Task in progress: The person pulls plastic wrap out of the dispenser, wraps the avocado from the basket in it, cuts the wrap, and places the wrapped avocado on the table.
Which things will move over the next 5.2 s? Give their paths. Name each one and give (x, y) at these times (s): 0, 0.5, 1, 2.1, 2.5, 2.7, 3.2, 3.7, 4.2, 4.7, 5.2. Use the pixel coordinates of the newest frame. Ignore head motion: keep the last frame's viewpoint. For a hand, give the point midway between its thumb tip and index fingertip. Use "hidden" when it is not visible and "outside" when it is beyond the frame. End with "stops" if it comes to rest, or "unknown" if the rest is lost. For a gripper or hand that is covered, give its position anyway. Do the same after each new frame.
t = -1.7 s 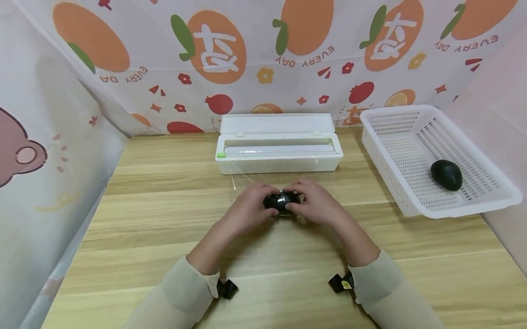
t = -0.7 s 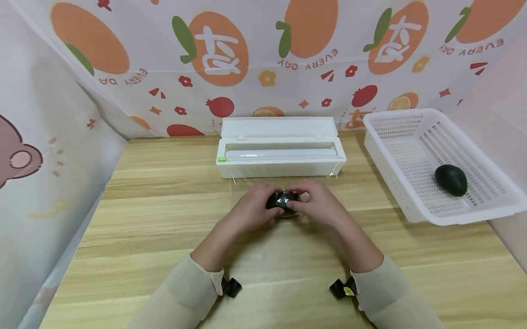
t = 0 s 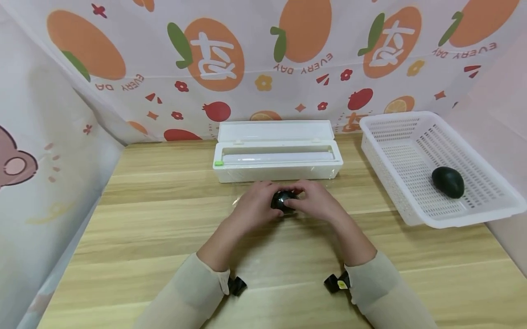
dark green avocado: (283, 200) (282, 193) (280, 191) (278, 187) stops
left hand: (271, 204) (270, 195) (266, 188) (266, 187) (257, 180) (250, 178) (251, 190) (265, 186) (266, 186) (264, 183) (245, 183)
right hand: (269, 195) (269, 190) (269, 193) (270, 179) (268, 182) (269, 182) (269, 182) (269, 182) (273, 184) (268, 189) (269, 188)

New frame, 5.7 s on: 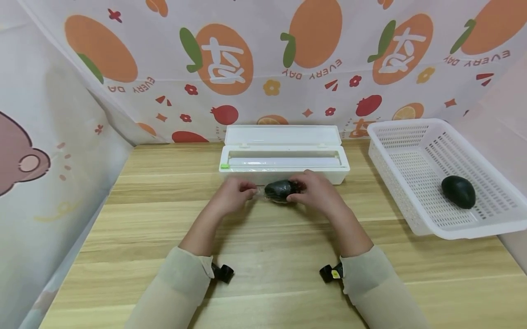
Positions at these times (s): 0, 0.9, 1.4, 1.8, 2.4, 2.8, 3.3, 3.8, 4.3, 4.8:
clear plastic wrap sheet: (278, 189) (279, 188) (280, 185) (278, 189) (272, 192) (264, 190) (257, 190) (240, 193) (202, 197) (202, 197)
left hand: (242, 192) (263, 191) (263, 190) (247, 188) (220, 165) stops
right hand: (274, 191) (269, 180) (276, 177) (276, 185) (275, 186) (276, 186) (275, 187) (271, 181) (209, 170) (209, 171)

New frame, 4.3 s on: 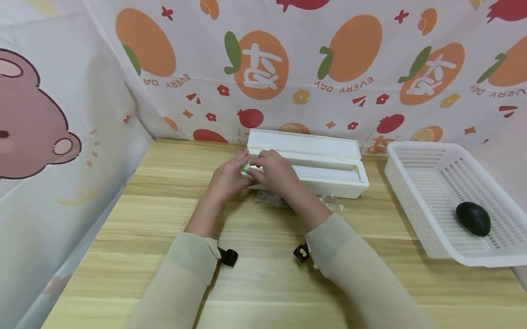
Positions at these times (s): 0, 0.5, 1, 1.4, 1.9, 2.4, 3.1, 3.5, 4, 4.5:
small green slide cutter: (246, 168) (248, 170) (248, 170) (251, 171) (255, 171) (258, 171) (262, 172) (263, 171) (266, 172) (270, 173)
right hand: (234, 170) (233, 171) (233, 171) (236, 171) (240, 172) (243, 171) (246, 172) (248, 172) (251, 172) (255, 172)

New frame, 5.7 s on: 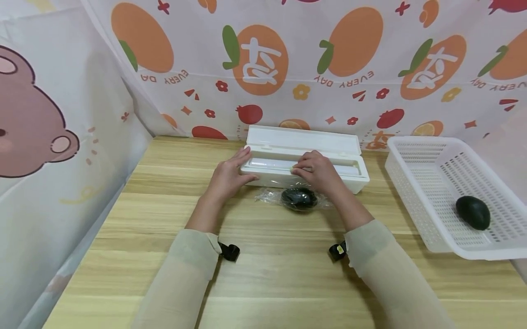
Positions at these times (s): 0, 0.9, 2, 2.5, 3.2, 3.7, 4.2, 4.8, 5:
clear plastic wrap sheet: (297, 196) (297, 196) (297, 196) (297, 196) (297, 196) (315, 205) (322, 211) (325, 214) (326, 213)
small green slide cutter: (292, 170) (309, 171) (341, 174) (356, 175) (365, 175) stops
left hand: (241, 164) (241, 164) (242, 165) (240, 164) (242, 163) (242, 163) (242, 170) (272, 191) (276, 203)
right hand: (277, 171) (294, 173) (329, 175) (344, 176) (353, 172) (301, 186) (299, 194) (295, 203) (295, 204)

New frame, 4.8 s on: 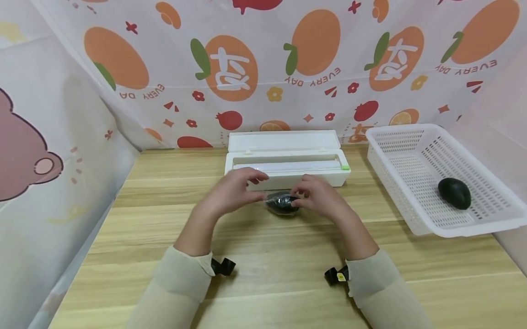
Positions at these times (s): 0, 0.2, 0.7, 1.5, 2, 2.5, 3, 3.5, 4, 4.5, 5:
left hand: (252, 191) (258, 202) (260, 207) (266, 205) (266, 208) (252, 213) (253, 213) (256, 200) (258, 204) (261, 187) (262, 189)
right hand: (277, 201) (277, 201) (275, 205) (278, 208) (273, 203) (275, 207) (275, 208) (280, 194) (282, 196) (279, 196) (270, 191)

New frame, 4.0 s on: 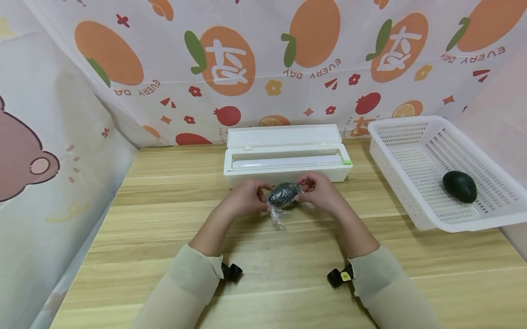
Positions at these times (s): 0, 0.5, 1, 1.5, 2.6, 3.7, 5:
left hand: (258, 201) (261, 184) (261, 186) (262, 193) (268, 195) stops
right hand: (282, 193) (279, 193) (270, 188) (269, 190) (269, 195) stops

